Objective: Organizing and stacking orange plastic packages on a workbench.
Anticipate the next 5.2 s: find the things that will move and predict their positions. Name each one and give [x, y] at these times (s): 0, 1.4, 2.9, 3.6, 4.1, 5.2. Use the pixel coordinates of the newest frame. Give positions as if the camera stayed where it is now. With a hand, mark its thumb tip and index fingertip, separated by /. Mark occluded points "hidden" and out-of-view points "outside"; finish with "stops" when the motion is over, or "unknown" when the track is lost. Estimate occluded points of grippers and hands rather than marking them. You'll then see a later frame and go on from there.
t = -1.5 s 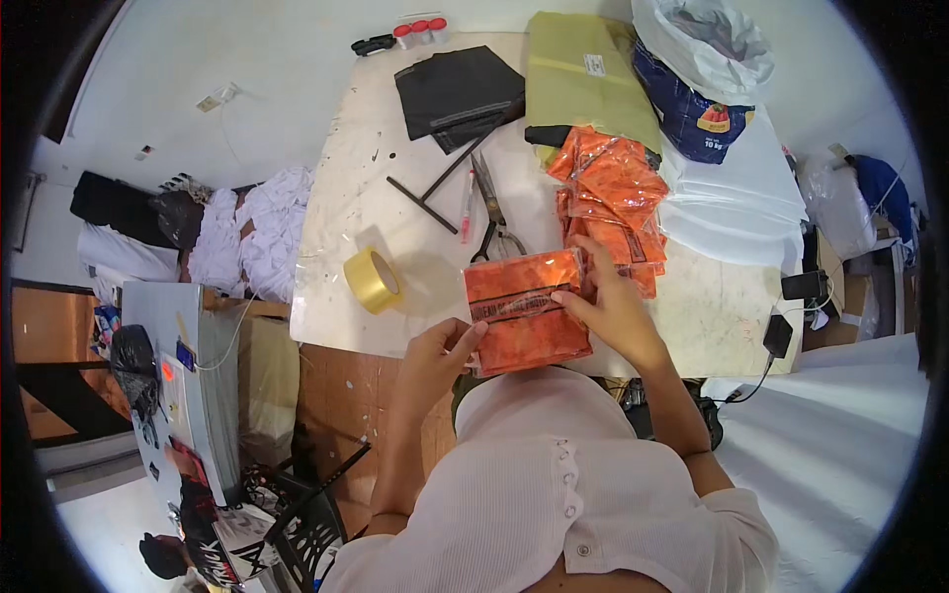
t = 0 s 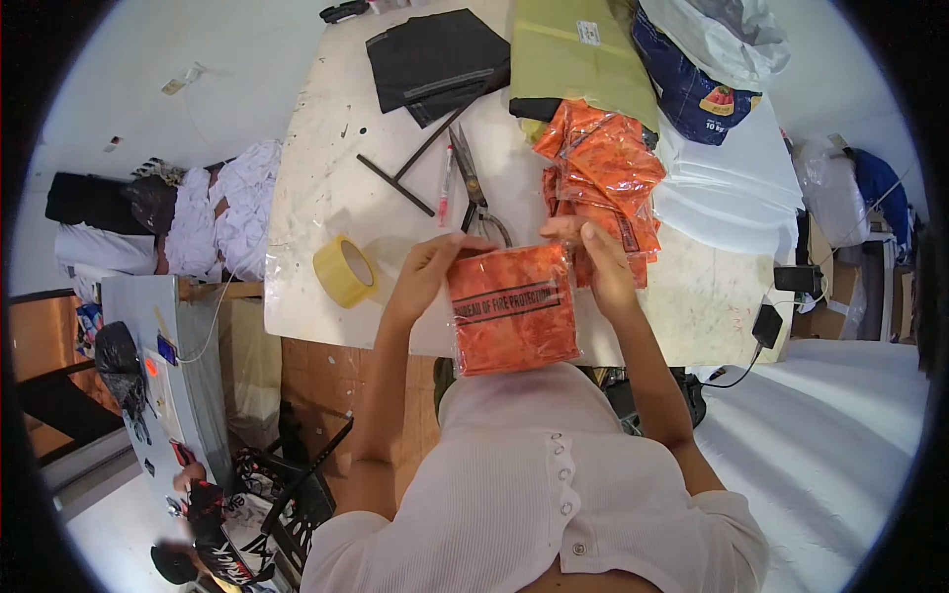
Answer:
orange plastic package: [615, 160] [615, 160] [641, 169] [649, 200] [581, 215] [493, 298]
left hand: [456, 232]/[485, 245] [422, 281]/[467, 269] [408, 232]/[398, 202] [581, 179]/[579, 146] [501, 165]/[528, 149] [440, 253]/[400, 214]
right hand: [586, 225]/[551, 225] [555, 271]/[528, 258] [668, 166]/[674, 175] [745, 304]/[727, 228] [619, 234]/[667, 128] [527, 254]/[539, 194]

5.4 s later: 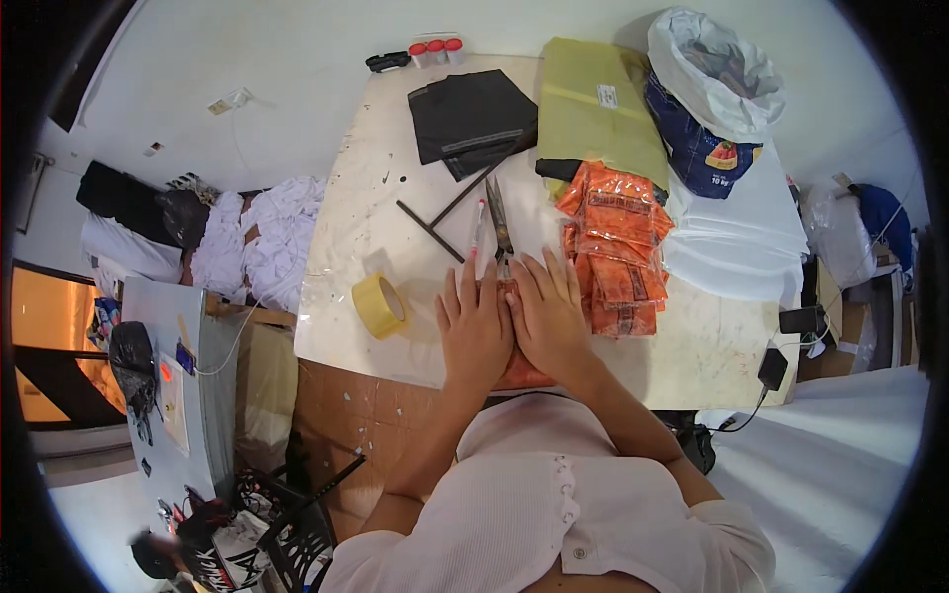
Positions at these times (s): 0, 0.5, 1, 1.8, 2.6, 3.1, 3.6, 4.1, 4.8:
orange plastic package: [618, 205] [618, 205] [618, 205] [618, 205] [638, 196] [623, 230] [523, 322] [526, 329] [517, 328]
left hand: [504, 299]/[490, 265] [504, 305]/[495, 269] [526, 354]/[522, 333] [513, 342]/[515, 328] [504, 327]/[509, 297] [496, 300]/[475, 259] [463, 290]/[469, 258] [478, 296]/[468, 256] [495, 312]/[483, 273]
right hand: [514, 298]/[515, 263] [514, 302]/[512, 268] [643, 238]/[654, 218] [635, 247]/[660, 244] [666, 194]/[668, 196] [670, 286]/[669, 187] [561, 348]/[560, 295] [573, 319]/[580, 276] [506, 319]/[510, 275]

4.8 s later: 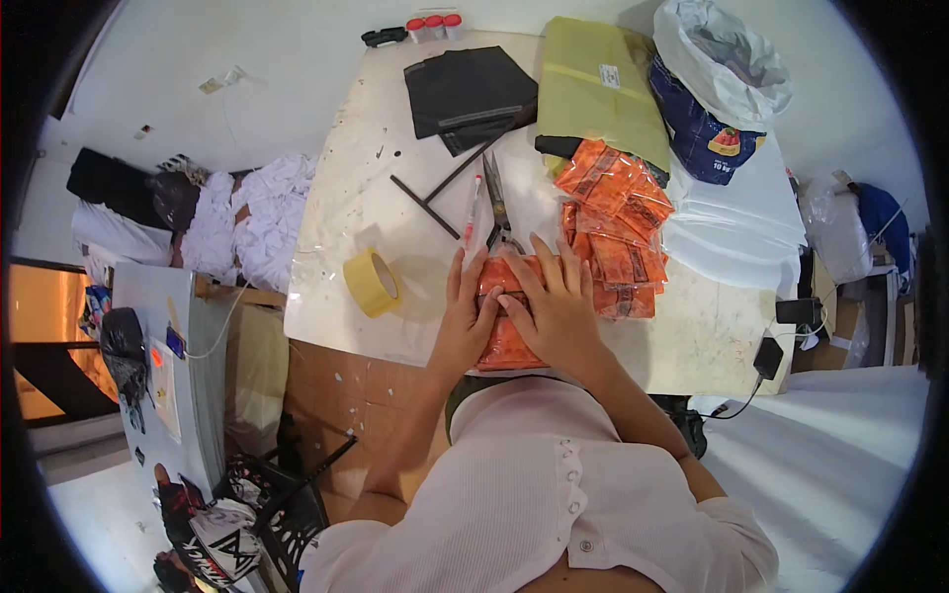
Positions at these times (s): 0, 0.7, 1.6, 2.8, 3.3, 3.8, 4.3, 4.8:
orange plastic package: [598, 175] [598, 175] [640, 208] [540, 311] [531, 310] [530, 315] [533, 313] [525, 317]
left hand: [495, 292]/[483, 251] [490, 295]/[478, 247] [546, 275]/[514, 189] [491, 264]/[469, 222] [509, 275]/[506, 250] [506, 272]/[503, 253] [477, 244]/[493, 232] [503, 261]/[511, 254]
right hand: [507, 298]/[511, 254] [613, 209]/[625, 191] [674, 209]/[699, 193] [553, 246]/[556, 224] [522, 287]/[523, 256] [528, 280]/[526, 250] [546, 214]/[513, 241] [506, 233]/[521, 266]

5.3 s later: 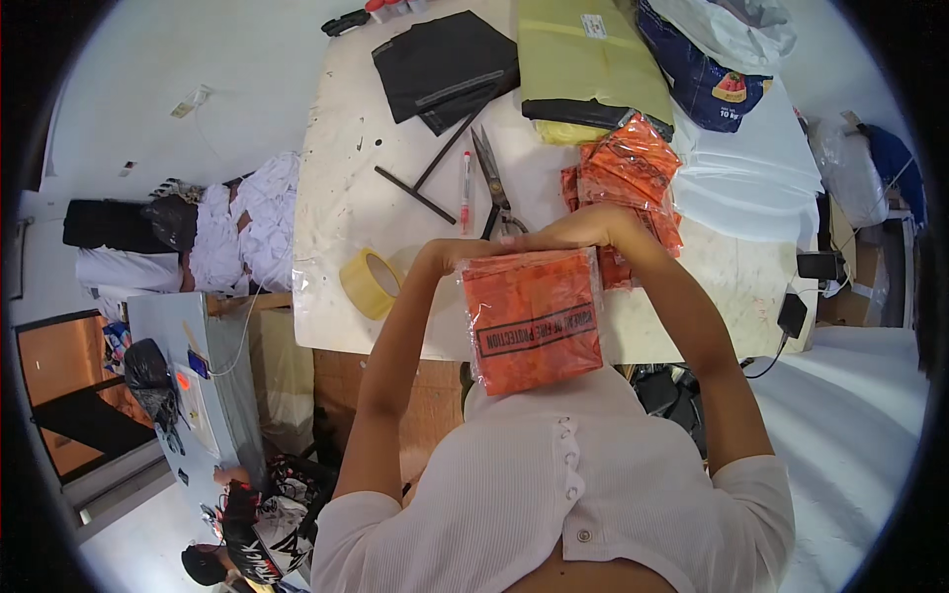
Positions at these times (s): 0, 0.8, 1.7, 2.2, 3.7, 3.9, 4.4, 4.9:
orange plastic package: [638, 156] [638, 156] [705, 123] [746, 194] [716, 306] stops
orange plastic package: hidden hidden [637, 181] [636, 174] [606, 290] [547, 291] [529, 322] [538, 327]
left hand: [499, 252]/[504, 261] [520, 235]/[537, 266] [503, 193]/[506, 194] [594, 175]/[629, 154] [506, 309]/[495, 235] [470, 297]/[479, 271] [476, 306]/[454, 275] [445, 327]/[414, 296]
right hand: [505, 241]/[501, 262] [584, 166]/[572, 165] [738, 133]/[738, 123] [768, 223]/[778, 209] [654, 239]/[667, 200] [628, 296]/[633, 246] [582, 301]/[572, 279] [601, 286]/[602, 252]

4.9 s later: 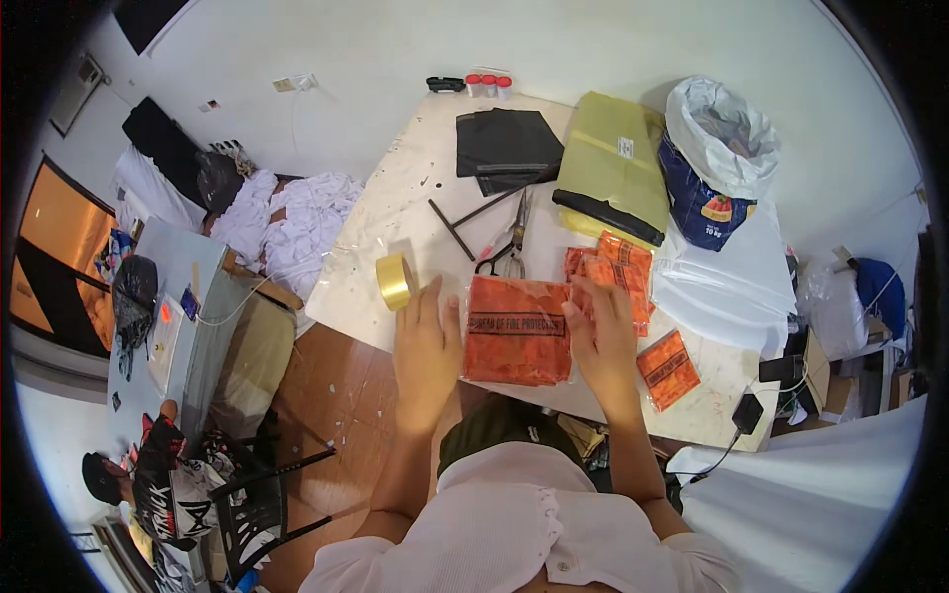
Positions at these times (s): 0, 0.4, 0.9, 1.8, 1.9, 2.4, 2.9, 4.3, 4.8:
orange plastic package: [667, 371] [667, 371] [667, 371] [674, 370] [688, 369] [559, 330] [519, 330] [508, 325] [522, 324]
left hand: [452, 304]/[436, 277] [512, 313]/[508, 281] [526, 328]/[524, 288] [531, 348]/[533, 302] [526, 328]/[525, 287] [533, 313]/[544, 284] [489, 313]/[476, 285] [513, 319]/[507, 279] [520, 321]/[508, 279]
right hand: [573, 307]/[578, 282] [523, 306]/[524, 276] [540, 319]/[539, 285] [673, 380]/[682, 392] [694, 372]/[699, 374] [616, 285]/[617, 234] [567, 314]/[572, 263] [525, 316]/[521, 279] [633, 285]/[652, 275]

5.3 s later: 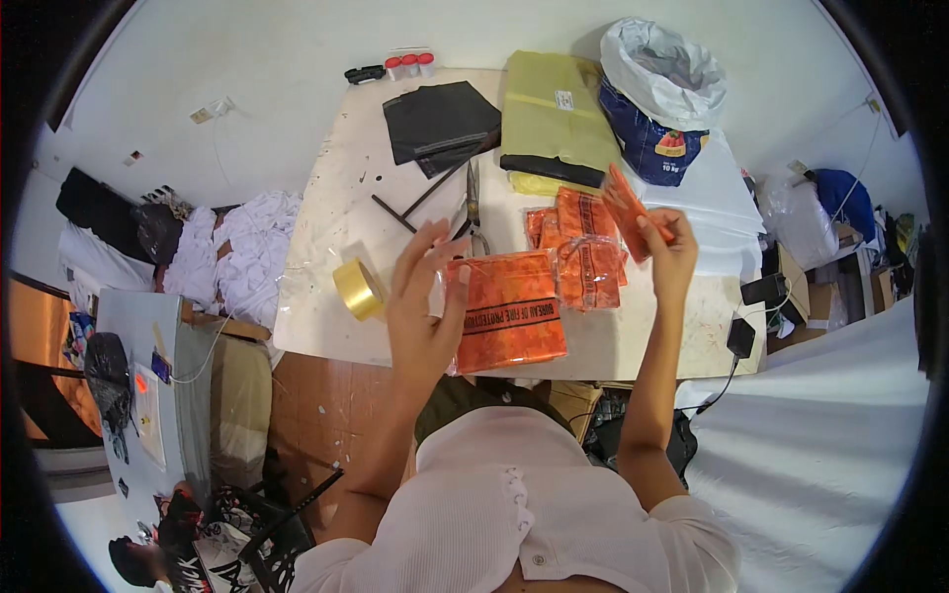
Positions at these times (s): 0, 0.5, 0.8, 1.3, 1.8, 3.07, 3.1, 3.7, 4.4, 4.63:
orange plastic package: [629, 213] [536, 284] [511, 308] [508, 307] [501, 312] [518, 315] [518, 315] hidden hidden hidden
orange plastic package: hidden hidden [592, 217] [592, 217] [592, 217] [632, 252] [614, 268] [498, 276] [506, 290] [498, 302]
left hand: [466, 277]/[456, 237] [480, 287]/[454, 238] [461, 311]/[443, 277] [440, 286]/[411, 256] [494, 294]/[478, 256] [503, 287]/[500, 223] [511, 290]/[510, 217] [464, 307]/[449, 257] [437, 338]/[417, 265] [447, 304]/[436, 261]
right hand: [643, 221]/[650, 216] [564, 220]/[578, 181] [531, 247]/[547, 212] [558, 239]/[567, 214] [501, 291]/[494, 252] [689, 248]/[688, 245] [684, 251]/[680, 244] [549, 246]/[558, 206] [578, 269]/[564, 265] [546, 279]/[538, 269]

